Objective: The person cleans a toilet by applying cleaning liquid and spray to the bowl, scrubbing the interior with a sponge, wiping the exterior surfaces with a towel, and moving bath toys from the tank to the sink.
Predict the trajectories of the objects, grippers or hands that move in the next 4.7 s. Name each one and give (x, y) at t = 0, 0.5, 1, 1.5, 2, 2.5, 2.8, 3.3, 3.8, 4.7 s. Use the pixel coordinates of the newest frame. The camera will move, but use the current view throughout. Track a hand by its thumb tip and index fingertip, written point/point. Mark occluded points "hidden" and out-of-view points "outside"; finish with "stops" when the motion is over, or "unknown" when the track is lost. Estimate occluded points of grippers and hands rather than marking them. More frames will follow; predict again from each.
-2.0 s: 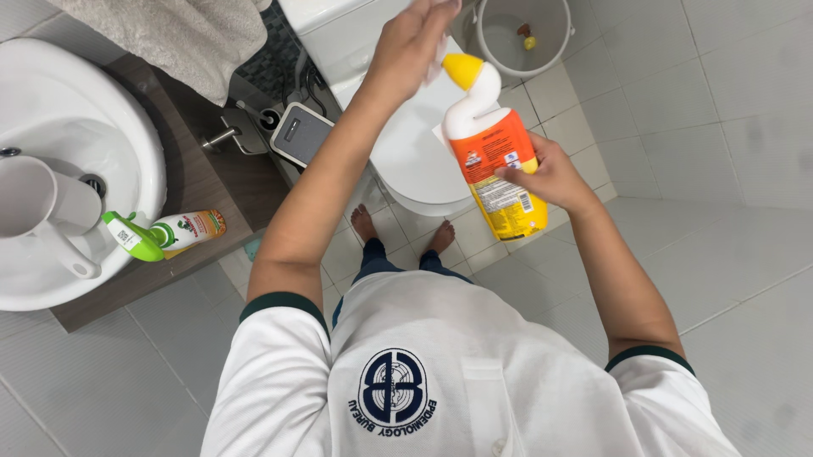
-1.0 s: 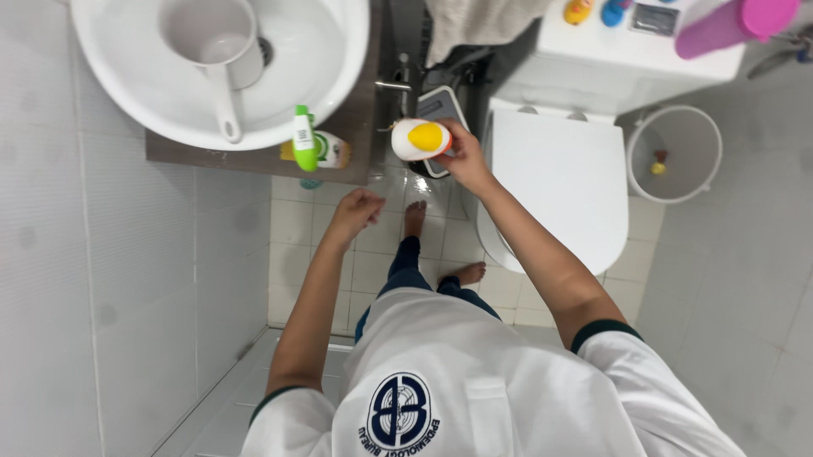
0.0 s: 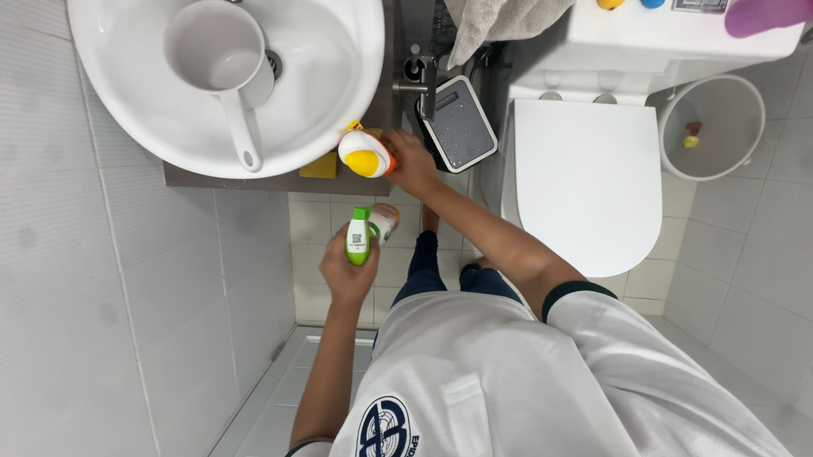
orange and yellow toilet cleaner bottle: (370, 154) (347, 156) (371, 146) stops
spray bottle with green trigger: (368, 230) (396, 253) (592, 185) (776, 252) (733, 227) (749, 150) (754, 132) (741, 179) (724, 183) (737, 210)
pink lidded container: (766, 15) (766, 15) (766, 15) outside (565, 111) (290, 194) (249, 167) (243, 162) (226, 159) (242, 174)
left hand: (373, 240)/(355, 223) (403, 263)/(391, 244) (617, 207)/(609, 152) outside (585, 143)/(589, 87) (309, 186)/(258, 180) (265, 154)/(207, 156) (255, 141)/(185, 150) (249, 166)/(162, 158) outside
right hand: (380, 170)/(383, 136) (367, 177)/(367, 131) (558, 213)/(615, 159) (781, 234)/outside (743, 218)/(784, 186) outside outside (771, 150)/(809, 124) (756, 158)/(795, 140) (750, 193)/(784, 173)

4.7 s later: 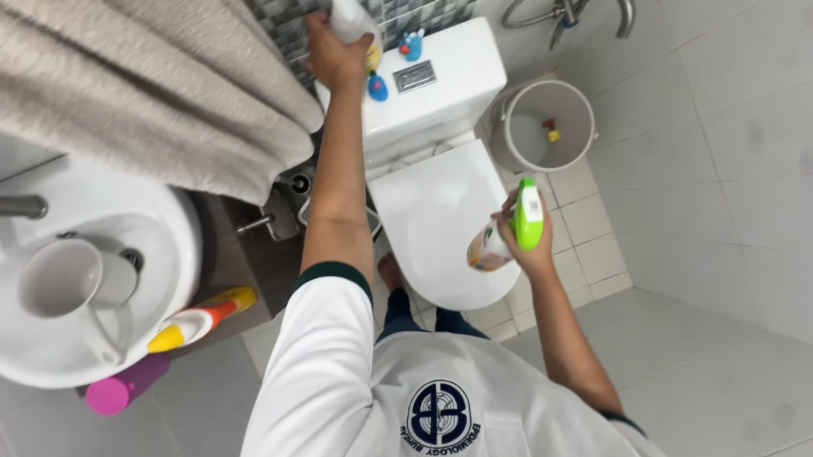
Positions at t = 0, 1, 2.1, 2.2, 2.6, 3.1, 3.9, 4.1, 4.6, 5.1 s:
spray bottle with green trigger: (508, 231) (471, 245) (435, 242) (425, 236) (448, 246) (515, 247) (545, 223) (536, 224) (469, 251) (267, 345)
clear baby wash bottle with yellow label: (357, 28) (250, 315) (51, 430) (48, 419) outside stops
bunch of yellow and blue bath toys: (384, 76) (384, 76) (384, 76) (384, 76) (384, 76) (384, 76) (365, 43) (378, 43) (351, 198) (213, 341)
left hand: (372, 39)/(328, 12) (274, 314)/(238, 306) (60, 420)/(23, 436) (72, 417)/(21, 456) outside (354, 120)/(347, 78) (376, 45)/(366, 41) (403, 48)/(373, 39) (361, 196)/(346, 195) (208, 334)/(212, 343)
right hand: (501, 220)/(510, 195) (464, 231)/(465, 206) (431, 224)/(424, 203) (421, 220)/(415, 200) (447, 236)/(447, 203) (507, 239)/(512, 217) (536, 222)/(544, 200) (529, 224)/(533, 202) (460, 250)/(452, 227) (265, 353)/(229, 347)

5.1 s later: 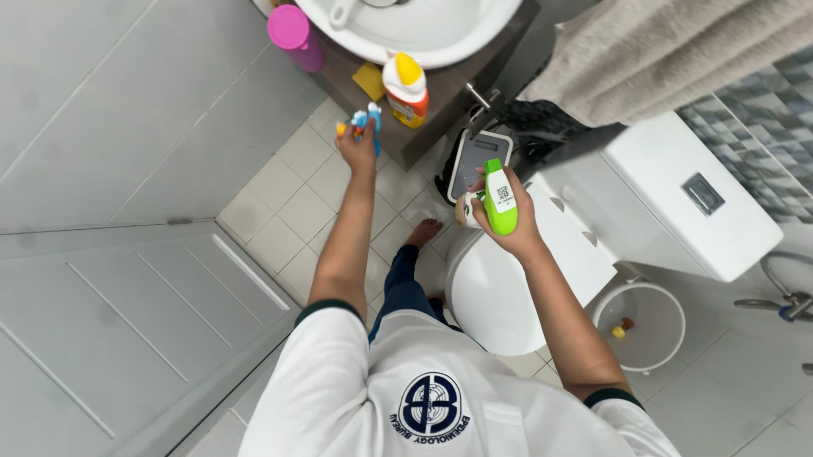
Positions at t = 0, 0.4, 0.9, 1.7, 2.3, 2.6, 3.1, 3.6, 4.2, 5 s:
spray bottle with green trigger: (486, 203) (467, 230) (474, 232) (474, 237) stops
bunch of yellow and blue bath toys: (361, 123) (325, 77) (340, 83) (337, 82) (333, 79) (328, 81) (335, 78) (333, 76) (354, 70) (354, 70)
left hand: (373, 118)/(359, 123) (339, 69)/(326, 76) (325, 77)/(327, 66) (332, 82)/(313, 76) (349, 92)/(310, 68) (349, 96)/(308, 77) (354, 90)/(324, 73) (345, 87)/(321, 66) (351, 95)/(313, 84) (357, 86)/(365, 90)
right hand: (472, 202)/(477, 170) (456, 232)/(456, 200) (461, 231)/(465, 204) (462, 236)/(467, 209) (461, 238)/(466, 213) (460, 238)/(465, 212) (458, 238)/(462, 211) (459, 237)/(465, 212) stops

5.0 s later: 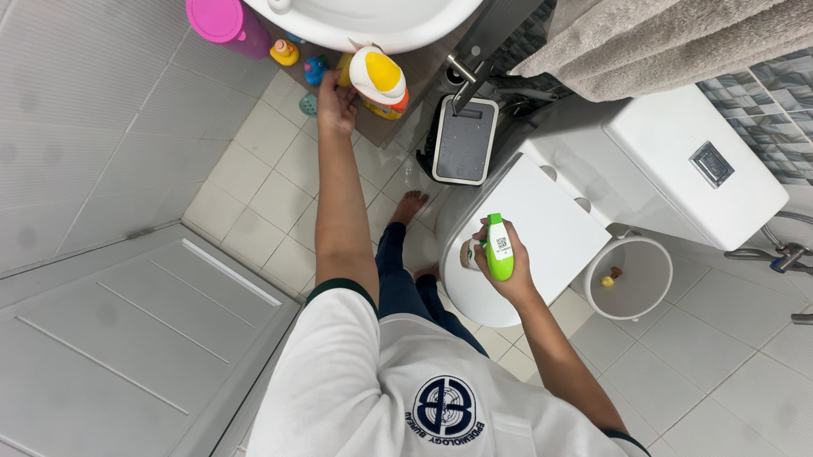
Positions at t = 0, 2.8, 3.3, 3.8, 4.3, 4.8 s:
spray bottle with green trigger: (489, 251) (653, 322) (660, 325) (714, 298) (689, 276) (691, 353)
yellow sponge: (344, 71) hidden hidden hidden hidden (719, 242)
beige towel: (667, 44) hidden hidden outside (784, 26) (784, 26)
right hand: (475, 248)/(482, 222) (674, 305)/(706, 299) (679, 308)/(711, 301) (709, 276)/(752, 256) (680, 262)/(713, 231) (686, 330)/(723, 324)

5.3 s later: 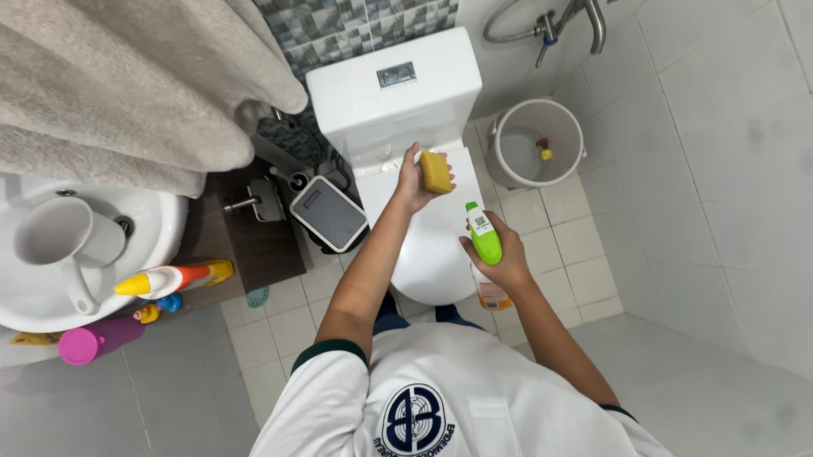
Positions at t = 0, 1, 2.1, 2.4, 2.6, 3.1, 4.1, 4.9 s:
spray bottle with green trigger: (488, 258) (441, 142) (475, 208) (464, 255) (486, 257) (467, 274) (468, 334) (442, 352)
yellow sponge: (436, 173) (356, 262) (362, 279) (374, 284) (374, 295) (375, 296) (312, 356) (323, 347)
left hand: (415, 145)/(445, 156) (358, 242)/(360, 249) (369, 265)/(362, 267) (381, 276)/(368, 273) (382, 286)/(367, 284) (382, 286)/(371, 283) (321, 344)/(314, 342) (333, 335)/(327, 331)
right hand: (461, 241)/(470, 222) (425, 108)/(429, 98) (452, 189)/(460, 178) (446, 239)/(451, 217) (466, 243)/(473, 223) (451, 269)/(453, 246) (454, 316)/(463, 296) (428, 342)/(434, 318)

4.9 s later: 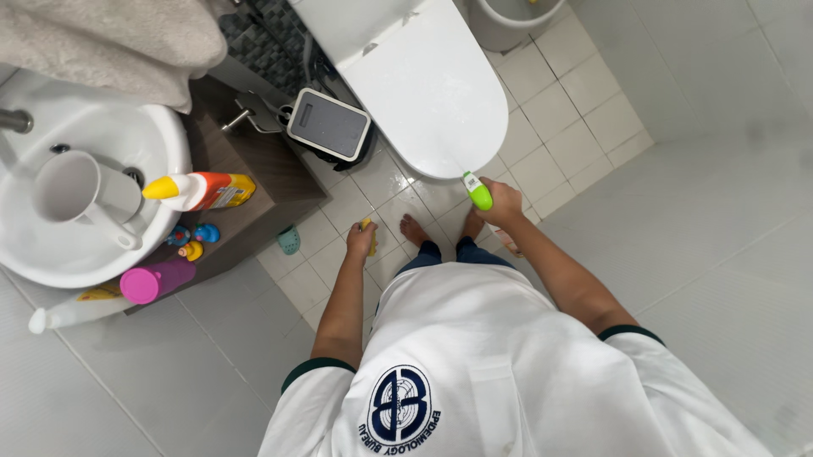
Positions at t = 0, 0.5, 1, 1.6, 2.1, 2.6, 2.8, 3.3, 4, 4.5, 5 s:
spray bottle with green trigger: (490, 213) (436, 85) outside outside (391, 27) (210, 127) (167, 135) (166, 163) (182, 138) stops
yellow sponge: (370, 236) (365, 229) (377, 205) (421, 154) (425, 152) (372, 202) (312, 220) (224, 211) (331, 77) outside outside
beige towel: (114, 44) (114, 44) (114, 44) (114, 44) (114, 44) (114, 44) (114, 44) (114, 44) (114, 44) (114, 44) outside
left hand: (377, 222)/(370, 222) (371, 214)/(363, 214) (380, 185)/(373, 191) (420, 138)/(416, 144) (418, 132)/(417, 140) (369, 188)/(368, 191) (319, 204)/(305, 216) (228, 186)/(191, 208) (298, 82)/(322, 77) outside outside
right hand: (475, 204)/(478, 181) (400, 66)/(409, 29) outside outside (379, 46)/(370, 13) (222, 151)/(215, 125) (181, 159)/(166, 133) (193, 179)/(170, 154) (340, 85)/(331, 70) outside outside

